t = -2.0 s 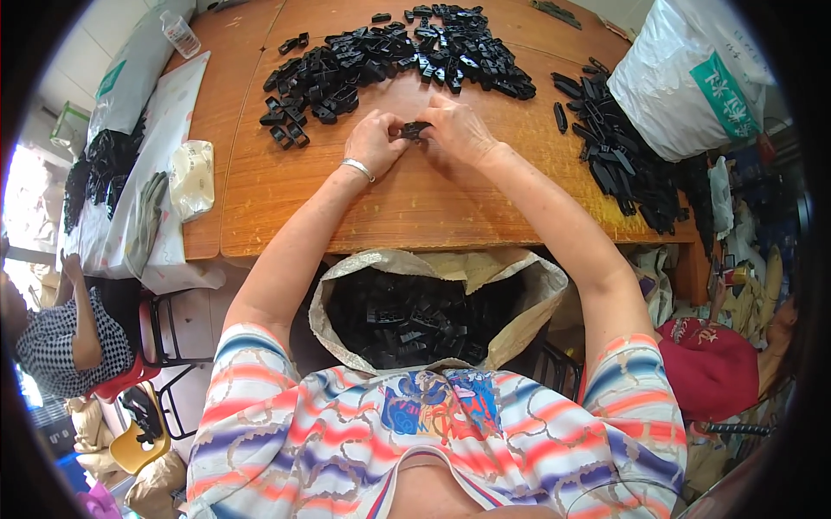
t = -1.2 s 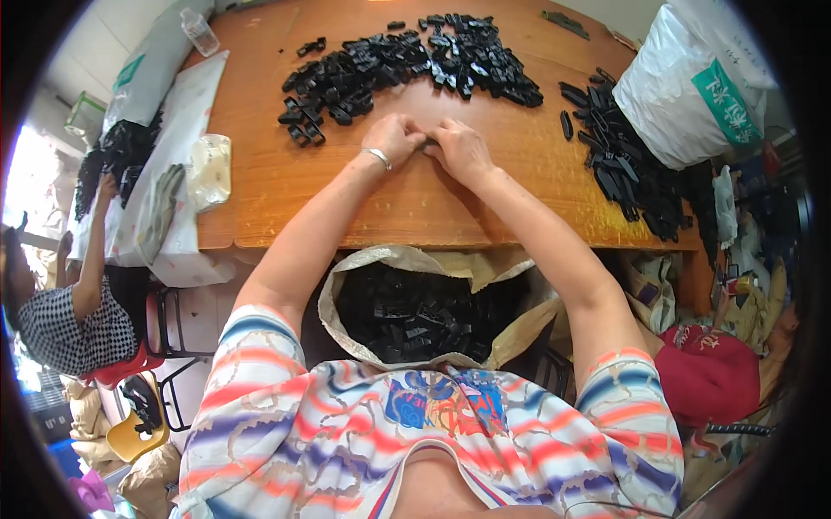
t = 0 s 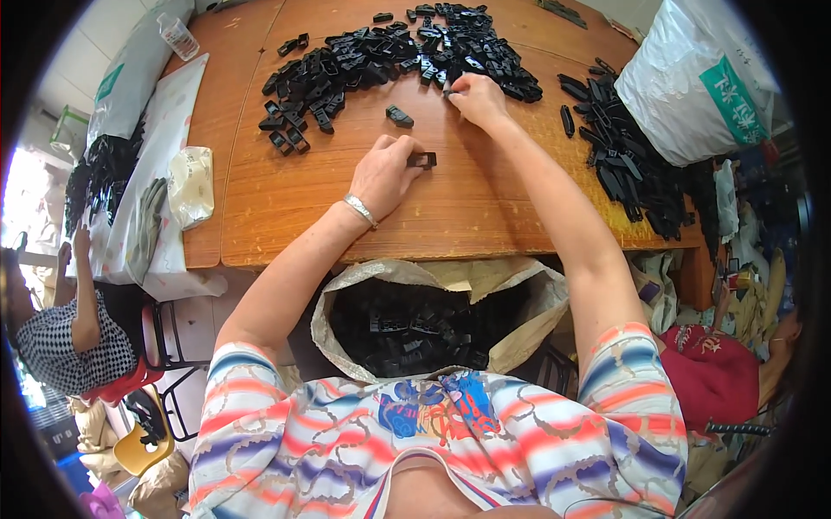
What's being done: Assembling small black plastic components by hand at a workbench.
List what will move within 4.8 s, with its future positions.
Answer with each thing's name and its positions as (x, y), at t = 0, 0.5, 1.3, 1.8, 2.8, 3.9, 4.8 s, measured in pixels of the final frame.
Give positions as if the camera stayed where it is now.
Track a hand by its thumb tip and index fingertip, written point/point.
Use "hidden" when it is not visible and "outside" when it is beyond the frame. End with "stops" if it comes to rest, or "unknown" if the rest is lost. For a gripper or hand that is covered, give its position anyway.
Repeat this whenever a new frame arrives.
black plastic buckle frame: (421, 161) (412, 163) (404, 162) (417, 186) hidden hidden hidden
black plastic buckle insert: (449, 91) (466, 149) (415, 157) (424, 184) hidden hidden hidden
black plastic buckle frame: (399, 117) (399, 117) (399, 117) (399, 117) (413, 147) (416, 151) hidden
black plastic buckle insert: hidden hidden hidden hidden (448, 91) (424, 148) hidden
left hand: (414, 166)/(413, 146) (402, 170)/(403, 144) (407, 167)/(405, 155) (413, 167)/(408, 166) (403, 156)/(398, 139) (410, 142)/(397, 140) (379, 126)/(382, 108)
right hand: (452, 91)/(456, 88) (470, 125)/(486, 125) (422, 162)/(421, 152) (424, 193)/(426, 177) (448, 98)/(451, 93) (423, 154)/(423, 142) (450, 87)/(438, 79)

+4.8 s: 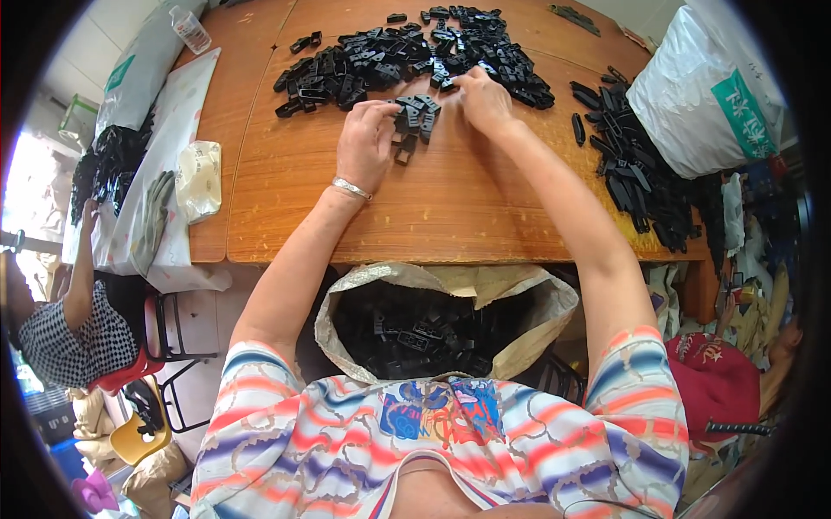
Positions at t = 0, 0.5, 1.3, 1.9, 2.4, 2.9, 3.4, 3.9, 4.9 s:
black plastic buckle frame: (405, 149) (415, 149) (427, 167) (427, 170) (437, 221) hidden hidden hidden hidden
black plastic buckle insert: (449, 86) (455, 99) (474, 162) (435, 167) (445, 221) hidden hidden hidden hidden
black plastic buckle frame: hidden hidden (394, 134) (394, 134) (402, 145) (409, 156) (434, 173) (433, 176) (438, 181)
black plastic buckle insert: hidden hidden hidden hidden hidden hidden (498, 119) (476, 158) (445, 180)
left hand: (393, 127)/(396, 109) (415, 157)/(403, 143) (416, 175)/(411, 161) (422, 175)/(414, 166) (410, 161)/(408, 150) (416, 163)/(410, 142) (415, 171)/(429, 149) (423, 184)/(419, 164) (433, 172)/(420, 172)
right hand: (466, 91)/(454, 82) (452, 103)/(460, 94) (483, 167)/(480, 157) (445, 165)/(443, 165) (452, 231)/(449, 216) (524, 125)/(519, 120) (501, 123)/(495, 114) (476, 163)/(480, 148) (445, 188)/(448, 176)

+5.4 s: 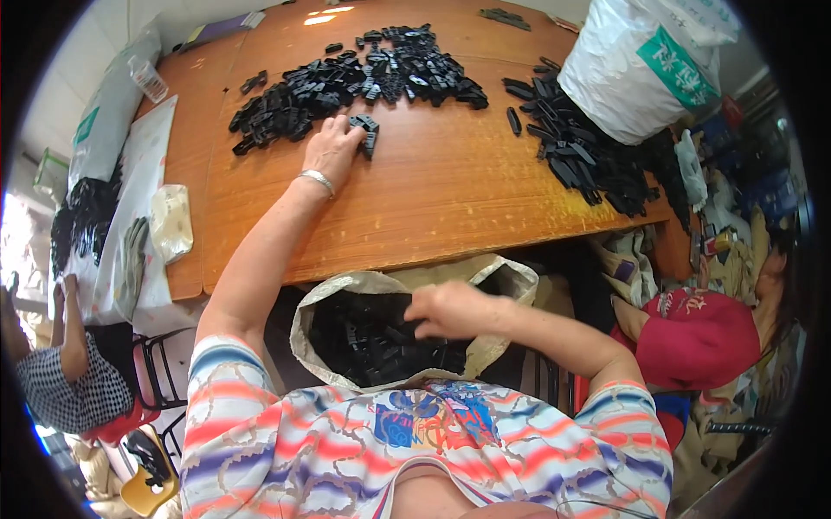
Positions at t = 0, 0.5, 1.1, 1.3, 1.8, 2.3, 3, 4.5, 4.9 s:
black plastic buckle frame: (343, 141) (353, 147) (373, 195) (373, 197) (369, 194) (375, 192) hidden hidden hidden
black plastic buckle insert: hidden (477, 102) (424, 175) (426, 181) (384, 182) (383, 188) hidden hidden hidden
black plastic buckle frame: hidden hidden (332, 134) (332, 134) (332, 134) (332, 134) (339, 131) (383, 189) (383, 192)
black plastic buckle insert: hidden hidden (427, 129) (427, 129) (427, 129) (427, 129) (427, 129) (393, 182) (387, 191)
left hand: (353, 141)/(359, 137) (350, 153)/(357, 138) (368, 203)/(379, 178) (366, 202)/(368, 177) (364, 203)/(357, 188) (364, 198)/(357, 187) (342, 134)/(339, 119) (380, 193)/(376, 180) (377, 183)/(367, 182)
right hand: (418, 335)/(411, 318) (485, 107)/(479, 91) (416, 181)/(424, 161) (432, 174)/(430, 158) (387, 188)/(385, 175) (380, 198)/(377, 185) (423, 350)/(411, 332) (395, 190)/(393, 178) (388, 203)/(389, 190)

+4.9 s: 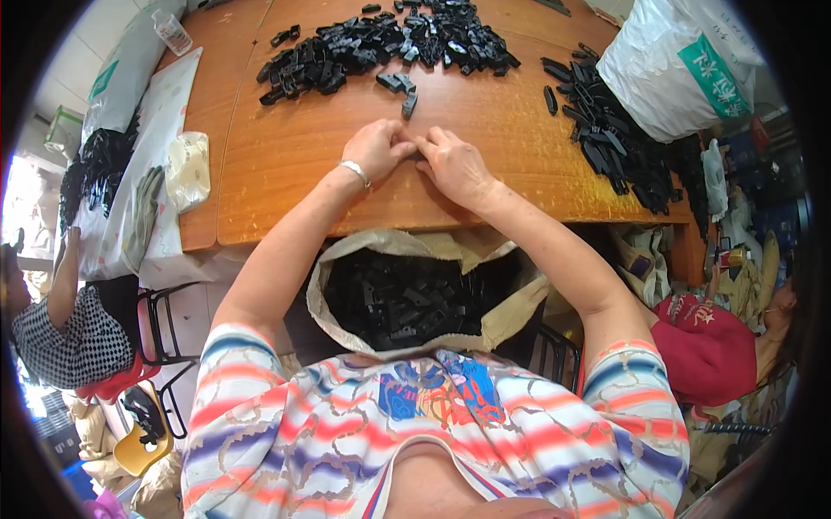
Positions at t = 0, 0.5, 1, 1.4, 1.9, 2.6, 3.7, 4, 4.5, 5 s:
black plastic buckle frame: (409, 105) (414, 106) (410, 124) (424, 154) (417, 156) (408, 154) hidden hidden hidden hidden
black plastic buckle insert: hidden hidden hidden (448, 81) (456, 128) (420, 149) hidden hidden hidden hidden
black plastic buckle frame: (388, 82) (388, 82) (388, 82) (388, 82) (388, 82) (388, 82) (393, 88) (417, 127) (412, 136) (410, 137)
black plastic buckle insert: hidden hidden hidden hidden hidden hidden hidden (458, 100) (453, 124) (421, 128)
left hand: (410, 146)/(400, 144) (418, 113)/(411, 98) (406, 124)/(407, 121) (421, 155)/(420, 151) (410, 168)/(411, 149) (410, 164)/(407, 146) (384, 95)/(392, 79) (412, 123)/(408, 123) (406, 148)/(405, 130) (403, 147)/(402, 132)
right hand: (420, 167)/(421, 155) (430, 313)/(418, 294) (485, 73)/(484, 65) (457, 81)/(449, 72) (459, 132)/(466, 121) (424, 156)/(421, 144) (430, 273)/(426, 260) (462, 107)/(457, 94) (457, 125)/(454, 119) (432, 132)/(431, 121)

